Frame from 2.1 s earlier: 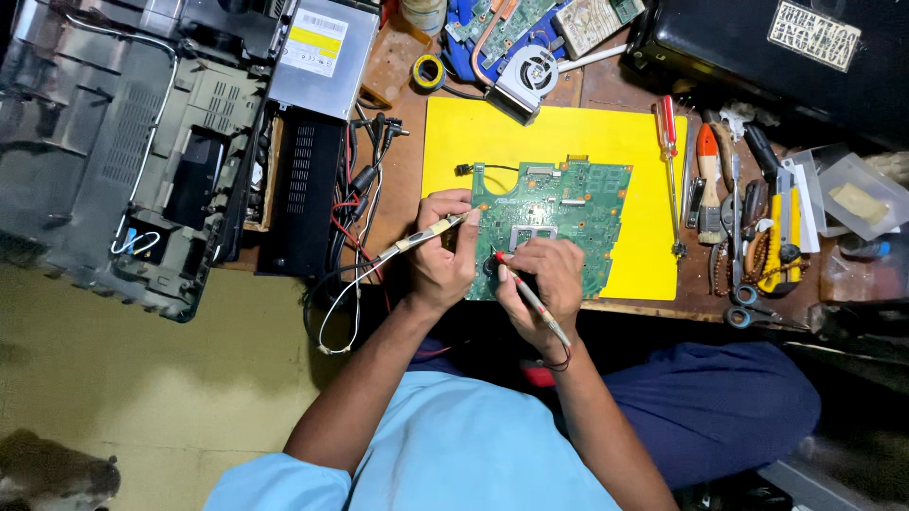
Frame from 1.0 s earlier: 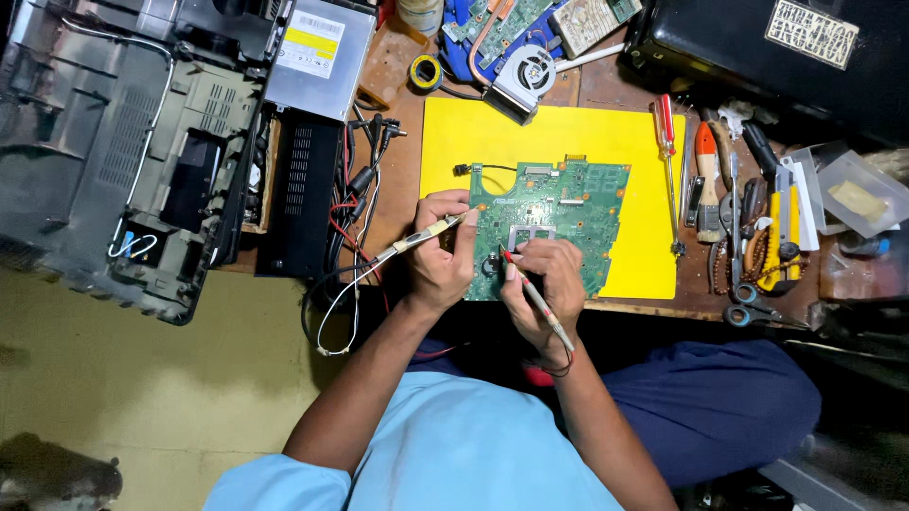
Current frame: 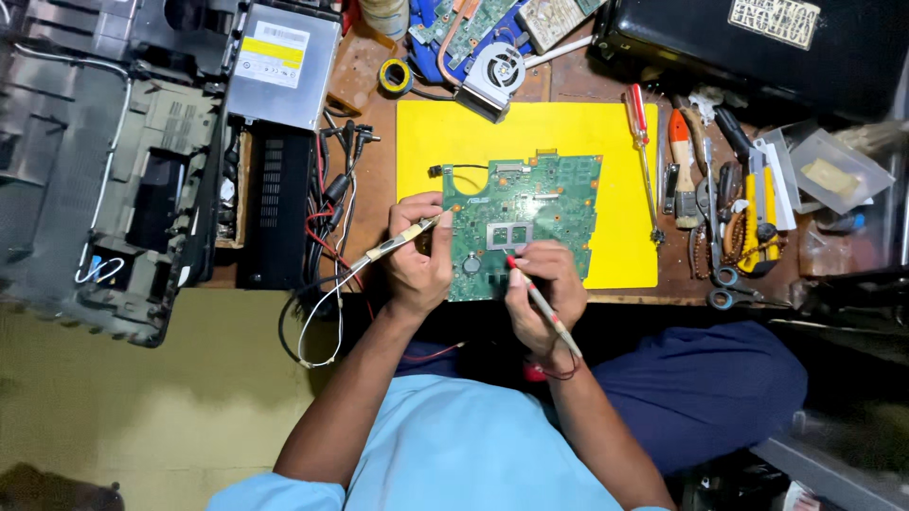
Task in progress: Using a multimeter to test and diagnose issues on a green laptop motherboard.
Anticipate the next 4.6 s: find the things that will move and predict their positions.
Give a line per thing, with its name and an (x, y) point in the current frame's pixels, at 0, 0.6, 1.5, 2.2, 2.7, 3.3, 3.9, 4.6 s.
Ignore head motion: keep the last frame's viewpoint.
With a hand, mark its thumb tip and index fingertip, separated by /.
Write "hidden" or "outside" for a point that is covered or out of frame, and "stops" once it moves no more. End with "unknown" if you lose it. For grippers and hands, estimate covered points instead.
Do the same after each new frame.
red-tipped multimeter probe: (544, 305) (627, 303) (591, 293) (589, 298) (587, 301) (573, 295) (569, 293) (563, 294)
taped beige multimeter probe with white lead: (403, 237) (405, 234) (420, 240) (444, 267) (461, 275) (482, 280) (492, 277) (491, 277)
left hand: (442, 210)/(434, 215) (446, 209)/(438, 213) (457, 209)/(450, 213) (494, 233)/(480, 235) (505, 239)/(493, 245) (527, 245)/(517, 251) (532, 243)/(526, 249) (530, 244)/(525, 248)
right hand: (513, 268)/(517, 266) (608, 263)/(612, 268) (561, 258)/(565, 258) (559, 262)/(563, 264) (559, 264)/(564, 264) (545, 263)/(551, 257) (539, 261)/(546, 251) (536, 260)/(544, 252)

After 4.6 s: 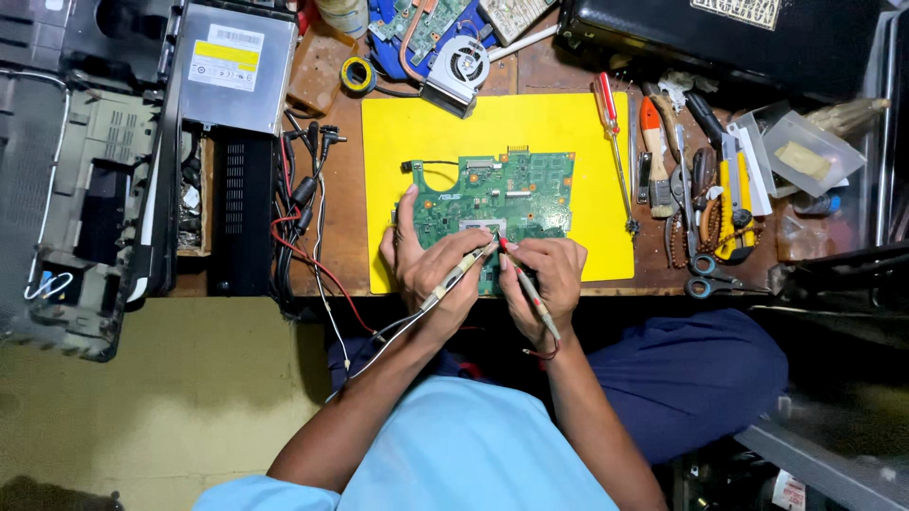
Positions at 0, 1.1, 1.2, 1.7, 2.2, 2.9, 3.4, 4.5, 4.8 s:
green laptop motherboard: (493, 223) (493, 223) (493, 223) (493, 223) (493, 223) (493, 223) (493, 223) (476, 213) (477, 216)
red-tipped multimeter probe: (531, 290) (530, 289) (529, 289) (530, 288) (530, 289) (528, 288) (536, 293) (517, 152) (601, 244)
taped beige multimeter probe with white lead: (456, 275) (454, 276) (454, 276) (454, 275) (455, 276) (454, 277) (447, 274) (393, 307) (366, 282)
left hand: (494, 241)/(489, 245) (496, 240)/(489, 245) (497, 241)/(487, 244) (497, 242)/(489, 245) (497, 242)/(489, 245) (497, 240)/(489, 245) (490, 240)/(483, 244) (456, 299)/(451, 292) (432, 270)/(426, 271)
right hand: (503, 256)/(510, 248) (505, 257)/(510, 247) (505, 257)/(510, 247) (504, 256)/(509, 246) (503, 257)/(510, 247) (503, 256)/(510, 248) (512, 258)/(519, 250) (479, 135)/(483, 133) (584, 195)/(567, 182)

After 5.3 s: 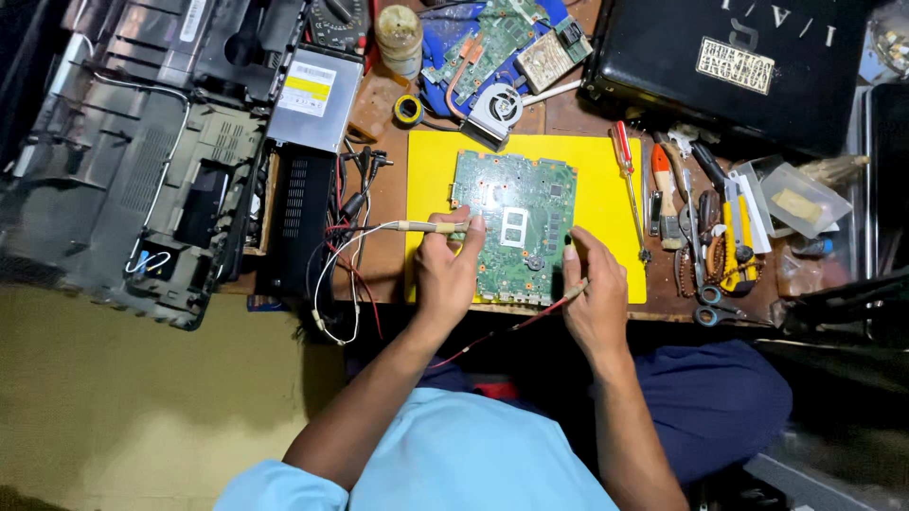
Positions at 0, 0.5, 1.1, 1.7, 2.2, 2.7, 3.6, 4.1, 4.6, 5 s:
red-tipped multimeter probe: (571, 291) (465, 275) (384, 207) stops
taped beige multimeter probe with white lead: (429, 227) (416, 260) (364, 225) (370, 206) stops
metal tweezers: (645, 185) (645, 185) (645, 185) (645, 185) (645, 185) (644, 173) (482, 220) (432, 168) (431, 179) (430, 190)
yellow solder wire spool: (408, 109) (408, 109) (408, 109) (408, 109) (408, 109) (408, 109) (408, 109) (408, 109) (405, 94) (403, 78)
left hand: (480, 223)/(472, 228) (446, 242)/(451, 219) (373, 237)/(368, 208) (429, 226)/(439, 246) (533, 272)/(556, 289) (477, 235)/(489, 211) (513, 231)/(513, 232) (448, 187)/(413, 176) (421, 122)/(405, 102) (413, 75)/(400, 62)
right hand: (570, 248)/(572, 232) (470, 275)/(465, 239) (404, 164)/(400, 151) (449, 264)/(429, 212) (608, 243)/(582, 191) (648, 221)/(648, 229) (533, 245)/(529, 246) (593, 215)/(581, 214) (593, 218)/(581, 218) (571, 204)/(553, 207)

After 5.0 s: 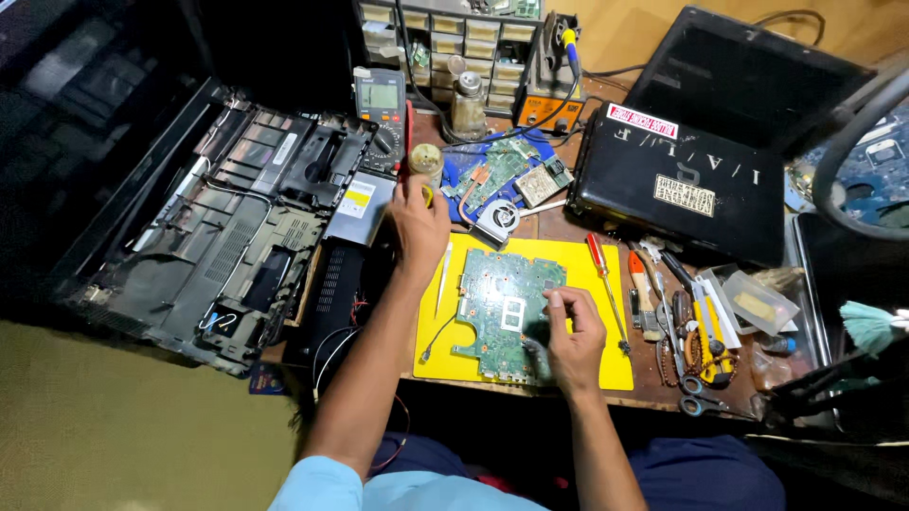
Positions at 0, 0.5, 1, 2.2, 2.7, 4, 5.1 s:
yellow solder wire spool: (428, 194) (416, 170) (468, 226) (414, 239) (420, 226) (444, 249) hidden
left hand: (436, 193)/(427, 184) (426, 167)/(422, 162) (486, 226)/(486, 211) (433, 225)/(426, 236) (422, 222)/(431, 214) (464, 244)/(457, 250) (421, 142)/(422, 147)
right hand: (558, 294)/(544, 296) (532, 303)/(521, 310) (505, 238)/(503, 233) (507, 248)/(505, 255) (501, 266)/(491, 272) (488, 243)/(486, 241) (478, 272)/(478, 261)

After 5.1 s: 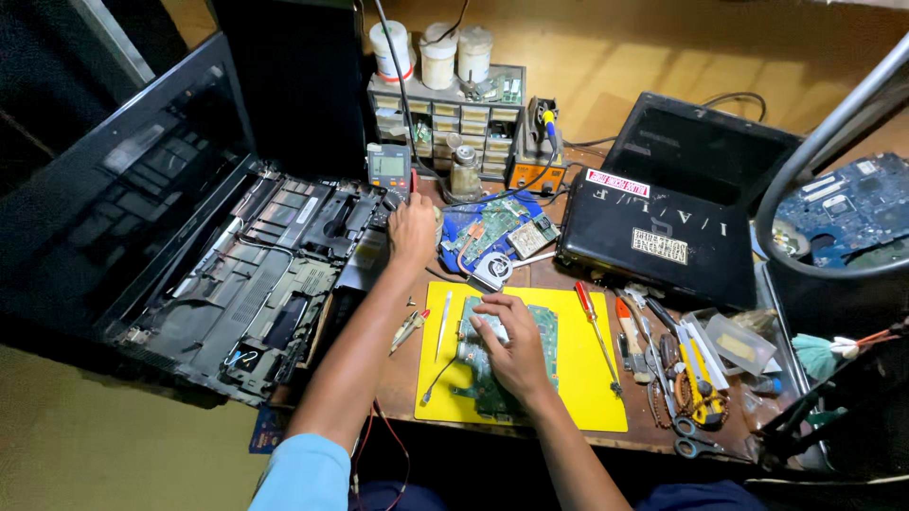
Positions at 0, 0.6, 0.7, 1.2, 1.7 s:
yellow solder wire spool: hidden (459, 222) (473, 222) (521, 216) (524, 230)
blue and yellow soldering iron: (550, 129) (550, 129) (550, 129) (560, 129) (571, 137)
left hand: (424, 207)/(425, 211) (467, 201)/(465, 209) (480, 201)/(480, 208) (528, 197)/(528, 203) (531, 213)/(533, 217)
right hand: (473, 319)/(473, 309) (540, 246)/(535, 245) (559, 216)/(557, 209) (563, 163)/(570, 139) (572, 144)/(570, 131)

